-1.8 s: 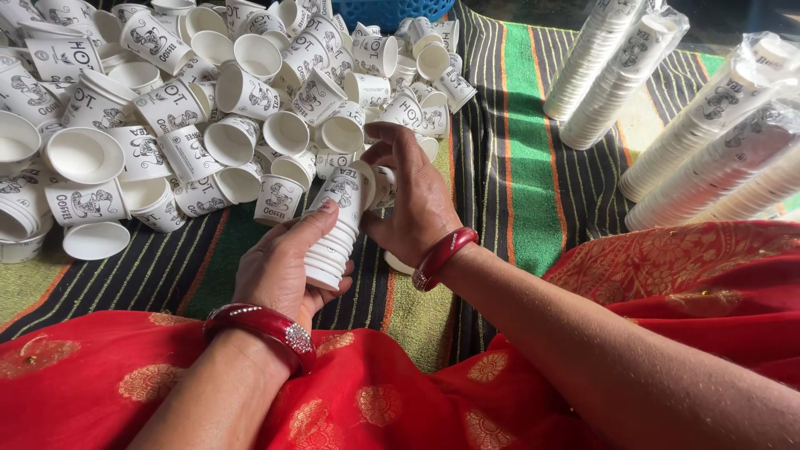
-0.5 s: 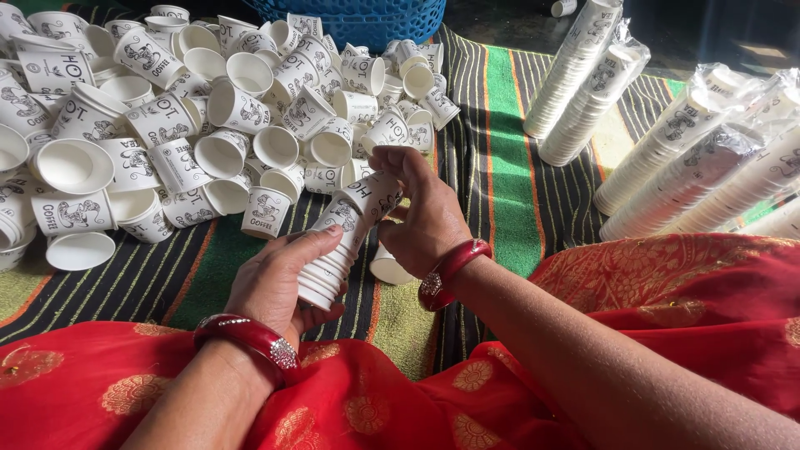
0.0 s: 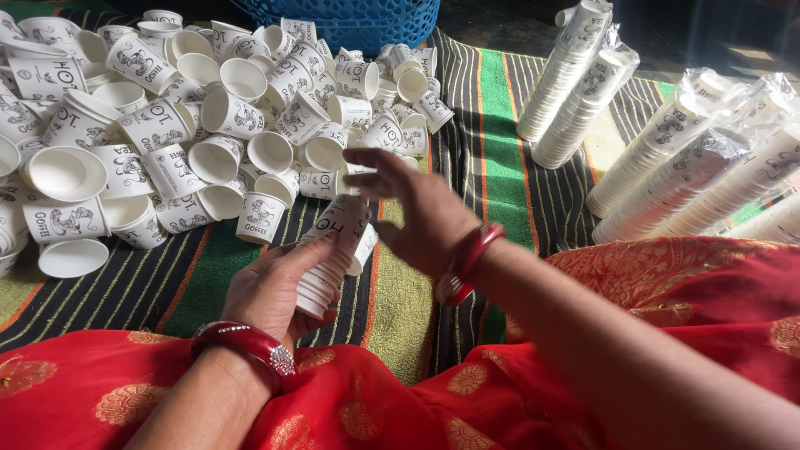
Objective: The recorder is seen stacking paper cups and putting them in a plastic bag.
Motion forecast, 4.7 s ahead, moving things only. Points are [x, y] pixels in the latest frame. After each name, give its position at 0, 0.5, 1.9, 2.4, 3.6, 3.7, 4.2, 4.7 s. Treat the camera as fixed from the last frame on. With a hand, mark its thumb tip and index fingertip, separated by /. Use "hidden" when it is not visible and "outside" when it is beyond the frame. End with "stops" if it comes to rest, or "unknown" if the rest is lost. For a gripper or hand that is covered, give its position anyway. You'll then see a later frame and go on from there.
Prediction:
stack of nested paper cups: [329, 259] [315, 256] [315, 253] [322, 260] [319, 253] [317, 251] [316, 249] [311, 250]
white printed paper cup: [344, 219] [326, 216] [325, 214] [331, 222] hidden hidden hidden hidden
white printed paper cup: [362, 250] [362, 250] [386, 208] [376, 196] [330, 213] [327, 212] [321, 211] [318, 210]
white printed paper cup: hidden [357, 179] [357, 179] [357, 179] [357, 179] [357, 179] [361, 192] [361, 231]
left hand: [326, 237]/[328, 247] [318, 238]/[314, 249] [318, 233]/[311, 247] [328, 238]/[320, 250] [326, 230]/[319, 247] [322, 227]/[315, 247] [320, 230]/[310, 246] [316, 232]/[303, 247]
right hand: [384, 225]/[351, 147] [381, 226]/[379, 193] [372, 206]/[398, 188] [372, 182]/[384, 174] [351, 182]/[360, 184] [356, 193]/[366, 167] [364, 210]/[362, 161] [362, 249]/[369, 202]

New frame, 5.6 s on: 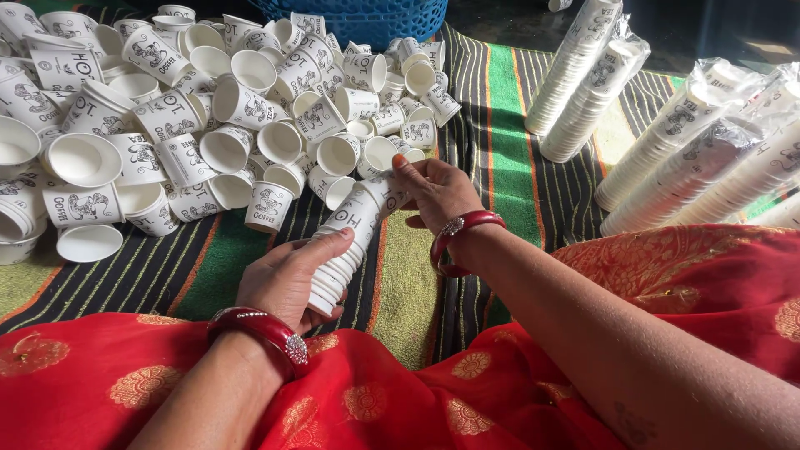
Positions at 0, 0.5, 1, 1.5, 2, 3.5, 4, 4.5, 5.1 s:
white printed paper cup: [385, 193] [358, 216] [350, 211] [345, 210] [347, 205] [356, 206] hidden hidden hidden
white printed paper cup: [378, 156] [378, 156] [378, 156] [389, 172] [378, 189] [387, 179] [370, 194] [365, 199] [354, 202]
white printed paper cup: hidden hidden hidden hidden hidden [344, 190] [344, 190] [344, 190] [389, 206]
right hand: [397, 157]/[399, 180] [358, 182]/[366, 207] [372, 167]/[369, 194] [375, 166]/[368, 193] [391, 186]/[391, 184] [384, 163]/[396, 182] [367, 180]/[373, 198] [360, 185]/[368, 206] [371, 217]/[381, 184]

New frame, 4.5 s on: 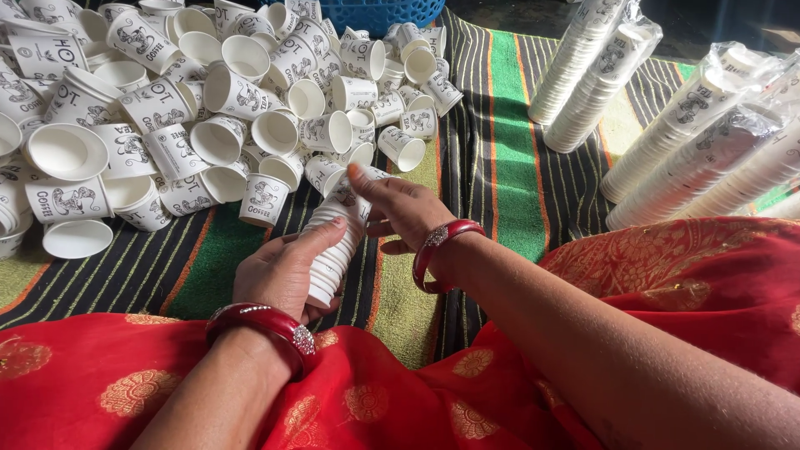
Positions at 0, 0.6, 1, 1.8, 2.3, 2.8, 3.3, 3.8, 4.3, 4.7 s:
white printed paper cup: [336, 184] [383, 197] [380, 202] [411, 175] [391, 178] [367, 183] [361, 194] stops
white printed paper cup: [401, 148] [401, 148] [401, 148] [401, 148] [401, 148] [401, 148] [401, 148] [403, 142] [395, 142] [410, 133]
right hand: [351, 176]/[362, 197] [364, 209]/[375, 174] [370, 220]/[388, 173] [394, 167]/[430, 158] [383, 160]/[400, 162] [353, 176]/[366, 176] [341, 198]/[363, 198] [390, 132]/[405, 154] [392, 128]/[393, 136] [401, 153]/[427, 134]

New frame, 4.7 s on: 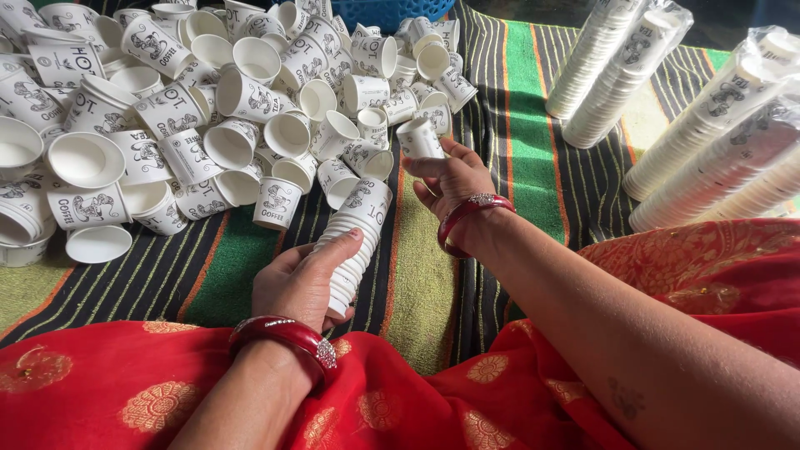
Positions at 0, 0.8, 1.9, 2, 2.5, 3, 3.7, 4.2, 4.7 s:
stack of nested paper cups: [351, 247] [352, 247] [342, 234] [335, 227] [333, 228] [338, 232] [350, 232] [354, 237] [352, 225]
white printed paper cup: [420, 141] [413, 158] [355, 182] [345, 176] [341, 176] [349, 181] [363, 181] [367, 192] hidden
white printed paper cup: hidden hidden [382, 165] [382, 165] [377, 185] [420, 171] [409, 168] [396, 166] [368, 163]
left hand: [357, 236]/[344, 253] [356, 236]/[344, 251] [343, 220]/[332, 235] [338, 216]/[324, 233] [336, 215]/[324, 237] [342, 219]/[328, 239] [351, 224]/[337, 234] [360, 227]/[347, 237] [365, 238]/[354, 231]
right hand: [412, 161]/[438, 141] [419, 139]/[426, 168] [393, 151]/[376, 179] [410, 143]/[376, 178] [418, 126]/[369, 170] [396, 182]/[410, 158] [418, 139]/[412, 158] [406, 138]/[395, 146] [367, 158]/[362, 179]

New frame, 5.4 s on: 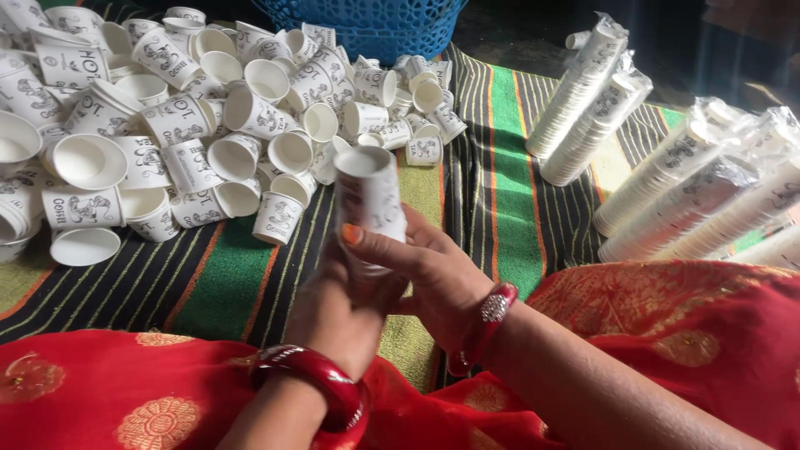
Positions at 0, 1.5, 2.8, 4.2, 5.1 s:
stack of nested paper cups: [370, 219] [378, 232] [366, 252] [364, 273] [354, 262]
white printed paper cup: [369, 188] [380, 187] [360, 211] [354, 250] hidden
white printed paper cup: [276, 217] [314, 205] hidden [313, 206] [337, 233]
left hand: [398, 277]/[363, 245] [325, 224]/[320, 186] [304, 236]/[301, 244] [323, 242]/[285, 168] [340, 256]/[325, 183]
right hand: [358, 237]/[358, 214] [364, 221]/[361, 221] [349, 244]/[350, 245] [338, 284]/[350, 267] [335, 278]/[347, 250]

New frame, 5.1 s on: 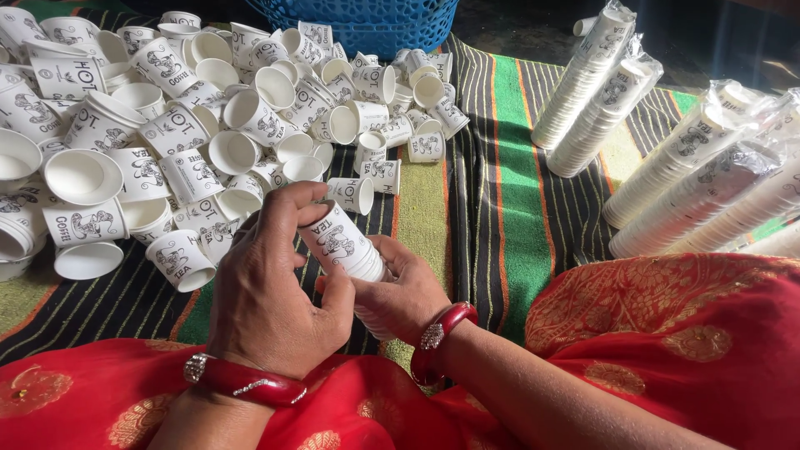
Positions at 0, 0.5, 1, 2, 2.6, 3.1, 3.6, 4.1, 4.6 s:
stack of nested paper cups: [354, 265] [356, 249] [361, 249] [356, 253] [317, 244] [312, 236] [324, 242] [344, 261] [358, 264]
white printed paper cup: [332, 238] [344, 212] [352, 213] [350, 211] [308, 213] [294, 199] [312, 226] hidden hidden
white printed paper cup: [181, 260] [185, 248] [187, 241] [191, 199] [249, 199] [209, 191] [244, 192] [293, 215] [356, 239]
left hand: [336, 262]/[316, 185] [247, 222]/[214, 161] [222, 258]/[155, 225] [207, 209]/[148, 189] [253, 203]/[235, 176] [208, 182]/[153, 177] [247, 186]/[215, 161] [300, 224]/[268, 181] [368, 254]/[350, 226]
right hand: [334, 283]/[346, 252] [333, 265]/[351, 232] [338, 267]/[360, 231] [334, 251]/[384, 192] [299, 259]/[339, 210] [307, 254]/[341, 203] [326, 283]/[332, 198] [317, 285]/[335, 194] [328, 286]/[337, 187]

